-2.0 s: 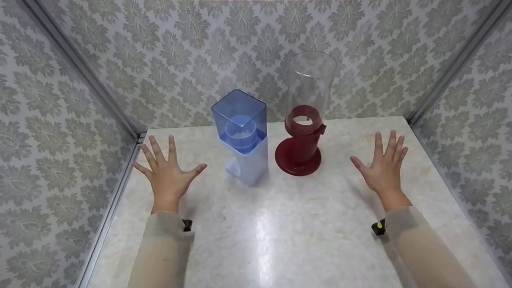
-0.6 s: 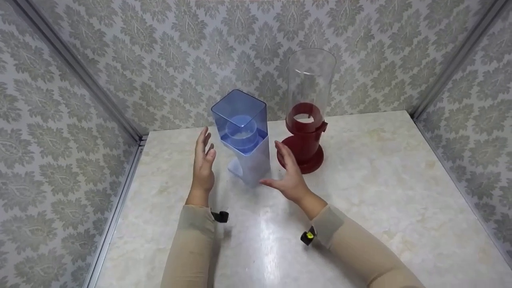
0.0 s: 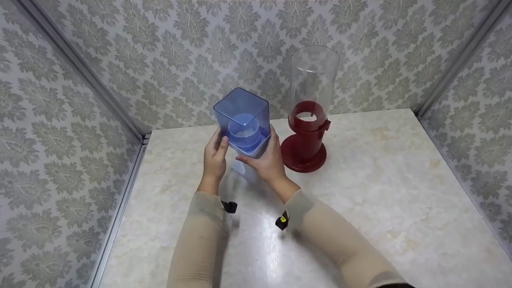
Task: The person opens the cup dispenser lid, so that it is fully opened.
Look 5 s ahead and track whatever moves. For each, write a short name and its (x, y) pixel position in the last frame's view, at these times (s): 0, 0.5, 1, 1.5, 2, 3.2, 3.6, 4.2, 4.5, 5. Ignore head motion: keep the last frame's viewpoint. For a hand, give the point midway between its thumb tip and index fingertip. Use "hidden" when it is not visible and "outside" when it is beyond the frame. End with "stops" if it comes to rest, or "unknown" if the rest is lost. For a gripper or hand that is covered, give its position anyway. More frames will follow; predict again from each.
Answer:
translucent blue square dispenser lid: (243, 121) (242, 123) (240, 128) (238, 131) (239, 133) (242, 140) (242, 140) (242, 140) (241, 141) (237, 144)
light blue cup dispenser base: (247, 158) (247, 159) (246, 162) (245, 165) (246, 167) (250, 176) (249, 176) (249, 177) (248, 179) (245, 180)
left hand: (219, 130) (223, 135) (221, 146) (222, 152) (222, 152) (229, 156) (228, 156) (224, 158) (222, 159) (216, 166)
right hand: (251, 139) (250, 139) (249, 143) (251, 144) (252, 146) (254, 154) stops

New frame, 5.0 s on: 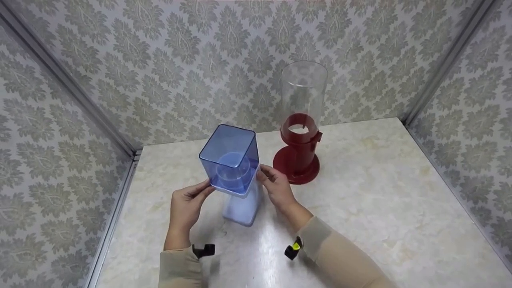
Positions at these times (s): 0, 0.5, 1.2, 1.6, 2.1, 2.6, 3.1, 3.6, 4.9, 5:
left hand: (209, 182) (207, 162) (219, 156) (217, 163) (214, 167) (211, 172) (207, 186) (208, 197) (226, 177) (225, 176)
right hand: (252, 167) (245, 170) (240, 172) (243, 171) (243, 173) (243, 175) (247, 171) (245, 166) (229, 150) (227, 151)

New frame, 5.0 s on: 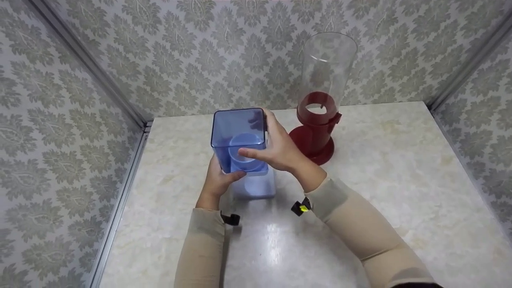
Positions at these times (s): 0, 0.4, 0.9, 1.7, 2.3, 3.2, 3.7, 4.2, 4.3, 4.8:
translucent blue square dispenser lid: (239, 140) (239, 138) (239, 138) (241, 127) (245, 91) (252, 115) (253, 124) stops
right hand: (240, 129) (241, 125) (243, 124) (247, 112) (251, 85) (258, 112) (259, 119) stops

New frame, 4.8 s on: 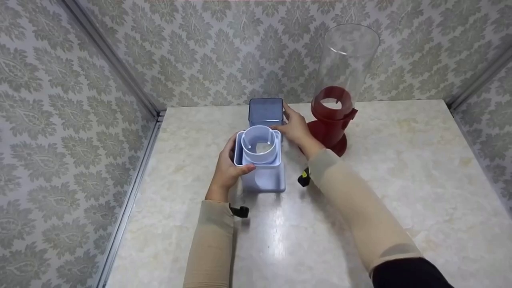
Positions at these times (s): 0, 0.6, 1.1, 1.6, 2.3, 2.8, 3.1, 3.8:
clear cylindrical dispenser lid: (345, 67) (345, 67) (345, 67) (345, 67) (345, 67) (345, 67) (351, 83) (361, 110)
red cup dispenser base: (330, 126) (330, 126) (330, 126) (330, 126) (334, 128) (335, 134) (338, 143) (343, 165)
left hand: (245, 146) (236, 145) (290, 156) (320, 131) (314, 111) (316, 117) (318, 128) (324, 142)
right hand: (272, 113) (286, 124) (331, 132) (346, 116) (343, 109) (348, 115) (353, 124) (362, 141)

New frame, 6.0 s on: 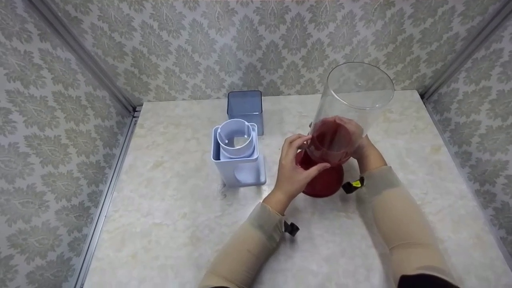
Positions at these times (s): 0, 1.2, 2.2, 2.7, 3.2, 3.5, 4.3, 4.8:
clear cylindrical dispenser lid: (348, 109) (349, 109) (352, 105) (350, 101) stops
left hand: (316, 148) (307, 126) (308, 141) (306, 144) (305, 136) stops

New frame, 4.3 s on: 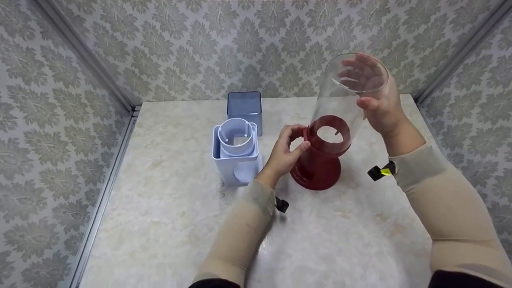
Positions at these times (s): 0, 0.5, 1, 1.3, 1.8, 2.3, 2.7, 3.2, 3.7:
clear cylindrical dispenser lid: (347, 98) (347, 102) (347, 103) (350, 98) (360, 59) (350, 61) (333, 76) (320, 93) (315, 96)
right hand: (348, 79) (352, 81) (354, 83) (360, 76) (383, 38) (364, 45) (349, 60) (333, 76) (321, 82)

